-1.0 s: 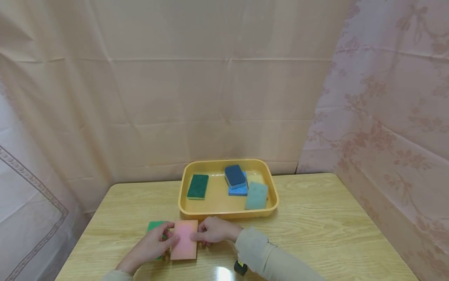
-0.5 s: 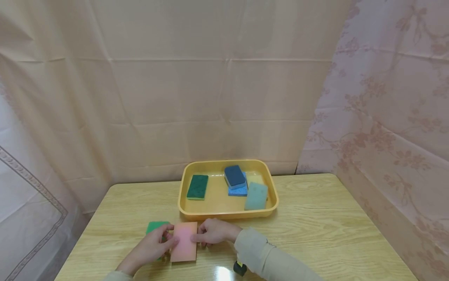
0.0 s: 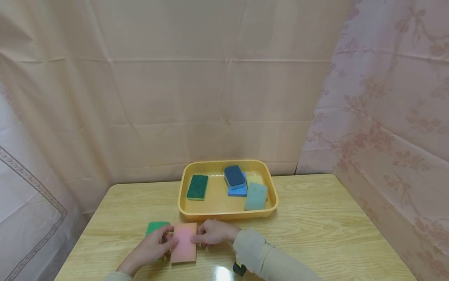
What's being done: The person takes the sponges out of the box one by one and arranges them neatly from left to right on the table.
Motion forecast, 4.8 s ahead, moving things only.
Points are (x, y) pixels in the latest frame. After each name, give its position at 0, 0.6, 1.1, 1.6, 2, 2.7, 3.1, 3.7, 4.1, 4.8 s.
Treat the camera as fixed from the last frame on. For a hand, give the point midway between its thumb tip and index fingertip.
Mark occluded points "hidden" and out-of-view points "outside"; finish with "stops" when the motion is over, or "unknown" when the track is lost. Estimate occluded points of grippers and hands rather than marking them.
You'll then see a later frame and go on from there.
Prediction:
left hand: (178, 233) (177, 234) (177, 234) (177, 234) (177, 234) (176, 234) (176, 234) (179, 223) (186, 206) (194, 183)
right hand: (197, 242) (198, 241) (197, 241) (197, 242) (197, 242) (197, 241) (197, 241) (195, 235) (197, 205) (206, 180)

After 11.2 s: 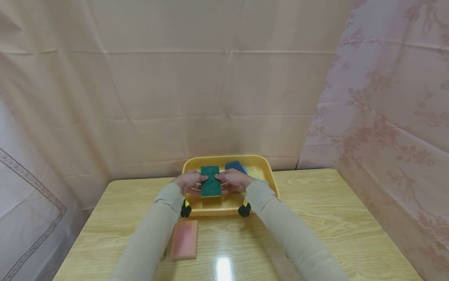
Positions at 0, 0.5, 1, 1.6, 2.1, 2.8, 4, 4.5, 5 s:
dark green and yellow sponge: (210, 181) (212, 182) (211, 183) (213, 183) (216, 186) (217, 187) (219, 192) (219, 197) (219, 200)
left hand: (209, 178) (210, 179) (209, 179) (211, 181) (212, 182) (213, 181) (211, 187) (212, 192) (211, 195)
right hand: (215, 178) (217, 178) (216, 179) (218, 180) (221, 182) (224, 182) (226, 188) (227, 192) (229, 197)

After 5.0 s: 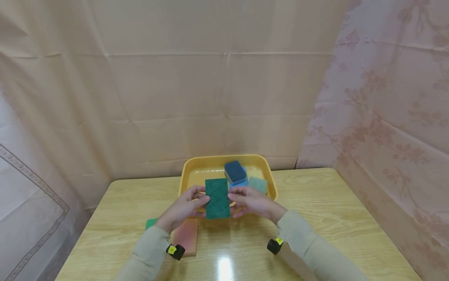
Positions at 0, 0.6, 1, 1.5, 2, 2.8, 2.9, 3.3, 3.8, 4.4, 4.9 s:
dark green and yellow sponge: (217, 198) (215, 208) (213, 213) (214, 221) (213, 227) (211, 230) (211, 231) (212, 232) (212, 234) stops
left hand: (210, 193) (208, 202) (206, 207) (208, 214) (207, 221) (203, 224) (203, 224) (204, 225) stops
right hand: (227, 195) (225, 205) (225, 208) (226, 217) (225, 224) (222, 227) (222, 227) (223, 229) (223, 230) stops

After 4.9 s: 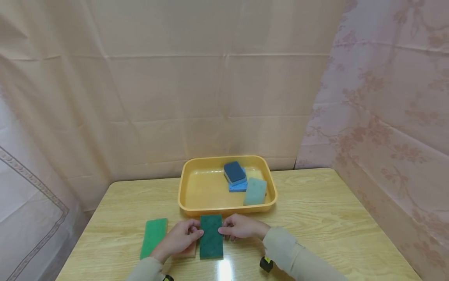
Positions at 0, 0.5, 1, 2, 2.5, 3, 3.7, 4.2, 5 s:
left hand: (204, 230) (205, 233) (205, 233) (203, 232) (203, 232) (203, 229) (207, 221) (212, 210) (224, 187)
right hand: (222, 233) (223, 233) (222, 233) (223, 233) (222, 233) (222, 232) (223, 226) (231, 206) (239, 172)

